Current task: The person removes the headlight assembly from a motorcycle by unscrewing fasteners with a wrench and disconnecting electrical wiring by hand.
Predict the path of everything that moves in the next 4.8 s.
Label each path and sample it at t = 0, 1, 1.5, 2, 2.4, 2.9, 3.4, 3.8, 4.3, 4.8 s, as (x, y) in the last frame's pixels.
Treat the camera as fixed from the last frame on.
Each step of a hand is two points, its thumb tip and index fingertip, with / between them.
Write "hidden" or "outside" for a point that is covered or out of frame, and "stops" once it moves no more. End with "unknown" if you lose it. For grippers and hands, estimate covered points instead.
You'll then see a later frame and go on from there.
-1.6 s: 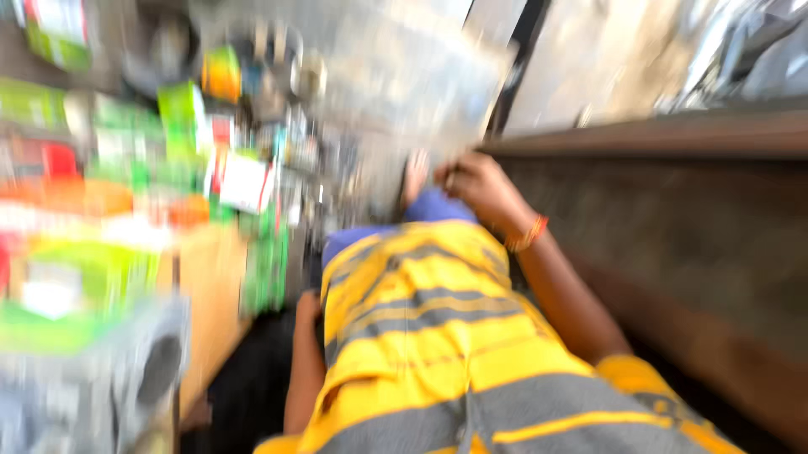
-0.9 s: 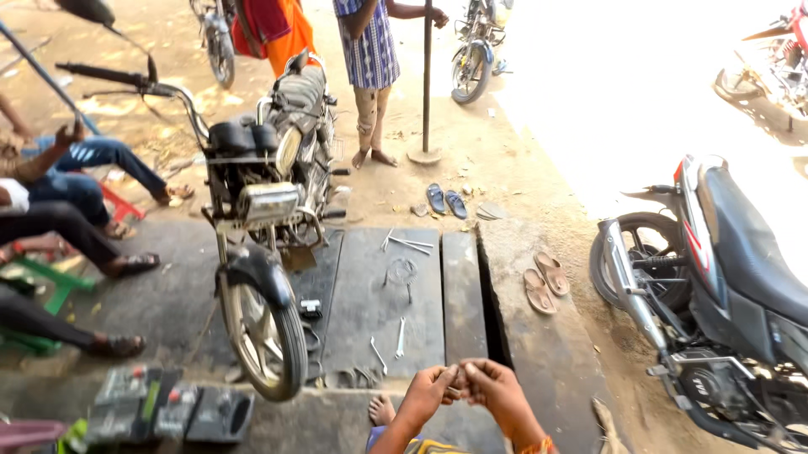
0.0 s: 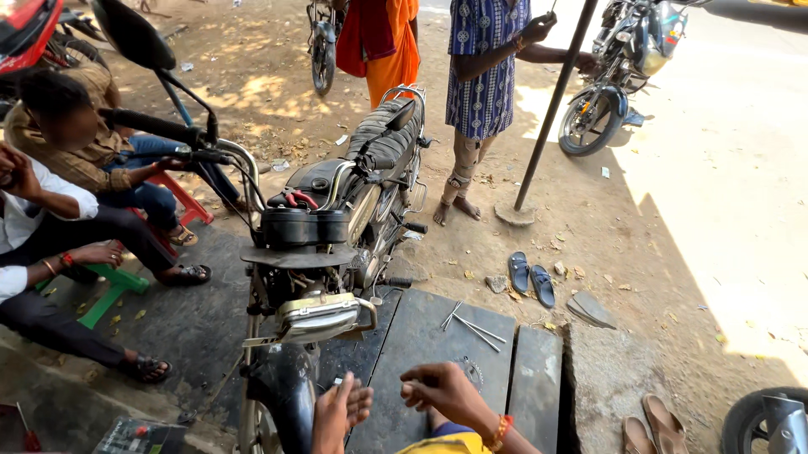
small metal bolt: (337, 382) (358, 262) (349, 227) hidden hidden hidden hidden hidden hidden hidden
left hand: (350, 374)/(361, 385) (380, 258)/(379, 272) (344, 228)/(351, 243) (383, 232)/(375, 248) (402, 219)/(400, 236) (395, 240)/(399, 251) (416, 255)/(417, 267) (459, 281)/(449, 293) (470, 305)/(464, 309) (463, 290)/(454, 298)
right hand: (407, 386)/(403, 380) (443, 334)/(446, 341) (435, 321)/(445, 324) (436, 303)/(438, 307) (458, 289)/(456, 290) (455, 286)/(462, 286) (470, 294)/(467, 296) (465, 290)/(459, 295) (459, 311)/(460, 305) (432, 308)/(433, 305)

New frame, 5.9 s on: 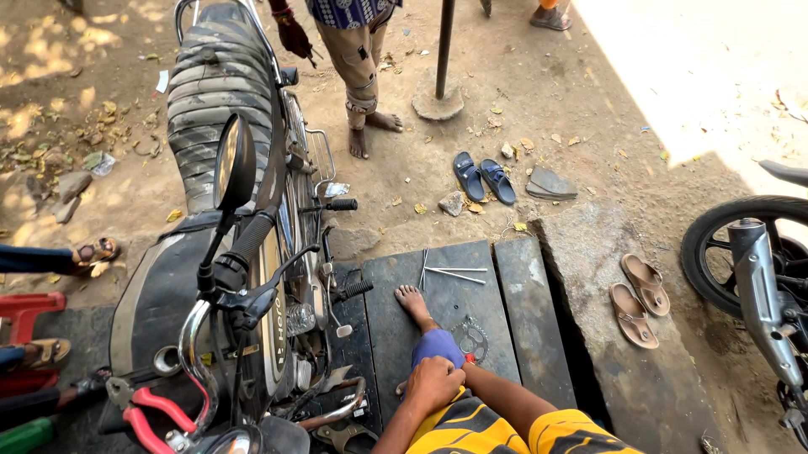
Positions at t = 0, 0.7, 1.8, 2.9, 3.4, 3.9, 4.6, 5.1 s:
small round coin: hidden hidden hidden hidden (520, 331) (704, 96) (625, 152) (605, 148)
left hand: (458, 375)/(448, 383) (428, 360)/(435, 342) (429, 366)/(429, 359) (433, 367)/(433, 371) (414, 363)/(410, 353) (396, 334)/(395, 334) (385, 325)/(383, 324) (392, 332)/(392, 328)
right hand: (426, 381)/(423, 371) (440, 389)/(436, 380) (460, 405)/(453, 398) (474, 416)/(464, 408) (531, 332)/(521, 327) (716, 96)/(709, 92) (632, 151)/(623, 152) (610, 149)/(605, 146)

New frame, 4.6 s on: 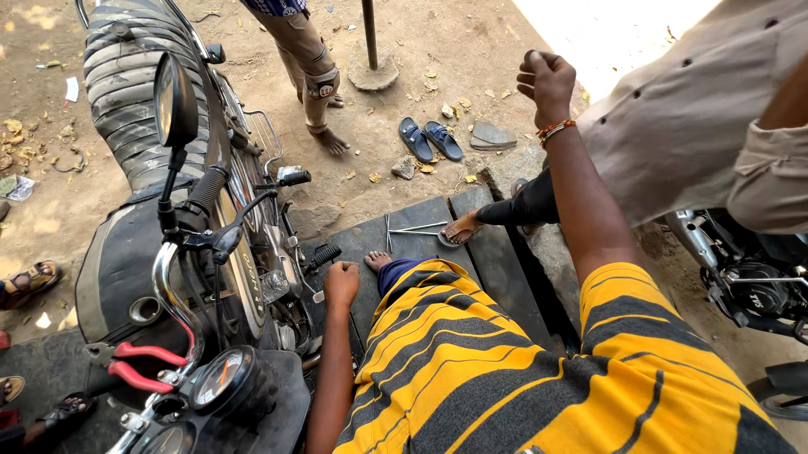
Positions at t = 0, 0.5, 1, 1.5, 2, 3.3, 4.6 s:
rectangular chrome headlight assembly: outside outside outside outside outside outside (338, 433)
small round coin: (530, 57) (511, 50) hidden hidden hidden hidden hidden
left hand: (354, 265)/(352, 267) (360, 263)/(360, 262) (353, 278)/(354, 276) (362, 282)/(363, 283) (361, 277)/(359, 265) (236, 327)/(251, 309) outside
right hand: (534, 53)/(529, 58) (514, 49)/(511, 49) (446, 69)/(442, 63) (478, 38)/(472, 37) (383, 255)/(382, 259) (253, 315)/(250, 313) (367, 404)/(351, 381)

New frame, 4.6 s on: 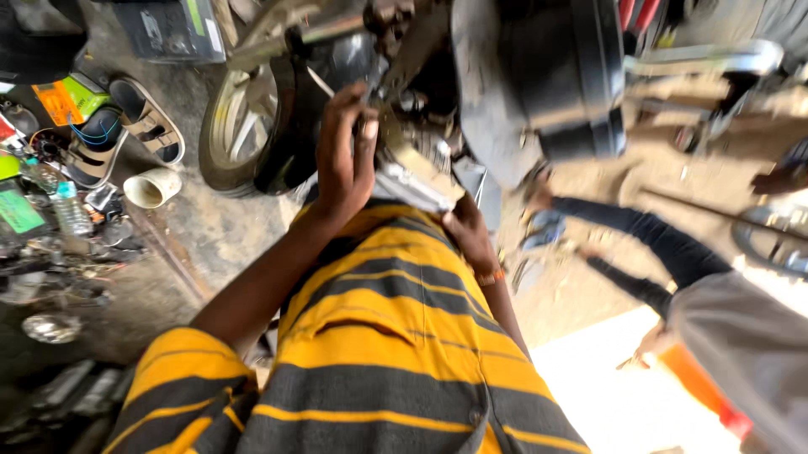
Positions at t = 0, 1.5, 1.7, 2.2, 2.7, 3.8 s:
rectangular chrome headlight assembly: (414, 170) (406, 151) (400, 144) (396, 135) (392, 147) (391, 150)
left hand: (368, 122)/(368, 113) (408, 20)/(409, 39) (404, 9)/(421, 16) (405, 11)/(403, 31) (379, 68)/(375, 70) (379, 45)/(382, 53)
right hand: (443, 214)/(448, 183) (427, 183)/(430, 161) (426, 177)/(452, 160) (415, 173)/(408, 154) (409, 190)/(406, 161) (418, 179)/(413, 158)

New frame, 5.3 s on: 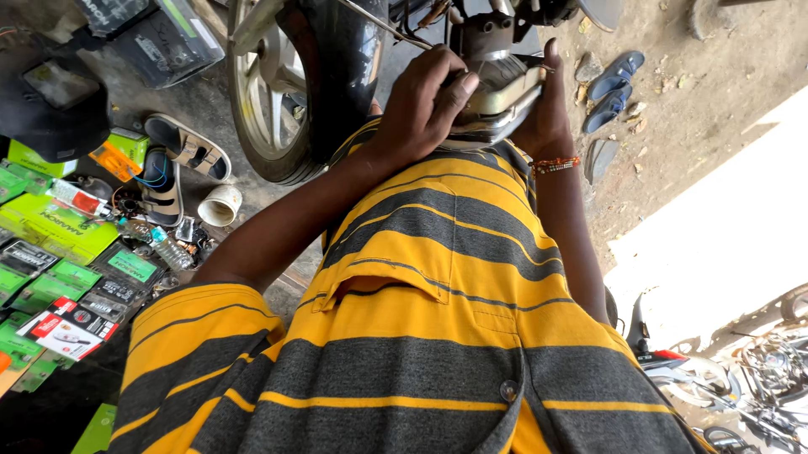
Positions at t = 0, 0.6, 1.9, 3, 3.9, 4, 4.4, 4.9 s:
rectangular chrome headlight assembly: (495, 101) (477, 96) (474, 55) (478, 38) (478, 49) (480, 50) (480, 55) (481, 45)
left hand: (473, 79)/(460, 83) (516, 24)/(504, 11) unknown
right hand: (555, 49)/(493, 49) (551, 51)/(519, 51) (550, 38)/(529, 24) (554, 28)/(493, 29) (545, 36)/(491, 37) (546, 37)/(494, 37) (545, 42)/(496, 41) (553, 29)/(497, 28)

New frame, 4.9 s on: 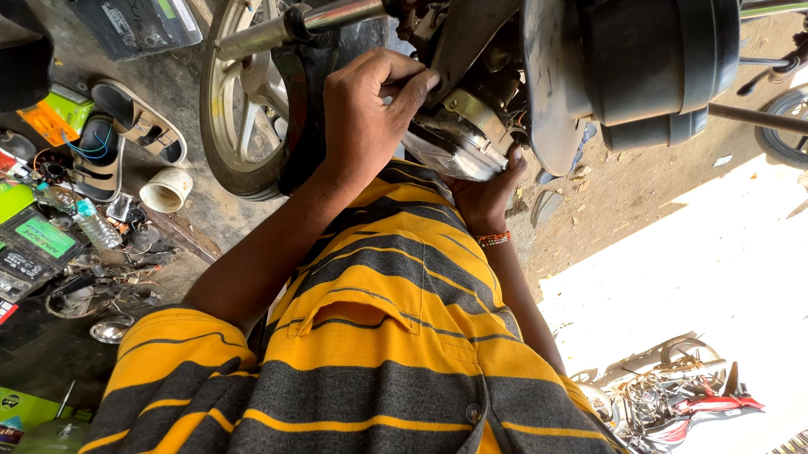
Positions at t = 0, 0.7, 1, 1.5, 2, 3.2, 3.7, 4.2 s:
rectangular chrome headlight assembly: (461, 137) (457, 134) (458, 131) (453, 130) (450, 132) (440, 132) stops
left hand: (432, 74)/(420, 76) (434, 70)/(418, 76) (441, 73)/(425, 76) (446, 78)/(436, 64) (441, 87)/(445, 71) (450, 89)/(445, 68) (446, 87)/(443, 69) (436, 86)/(432, 70)
right hand: (522, 147)/(477, 124) (523, 148)/(475, 125) (522, 144)/(471, 122) (520, 142)/(467, 122) (516, 142)/(468, 123) stops

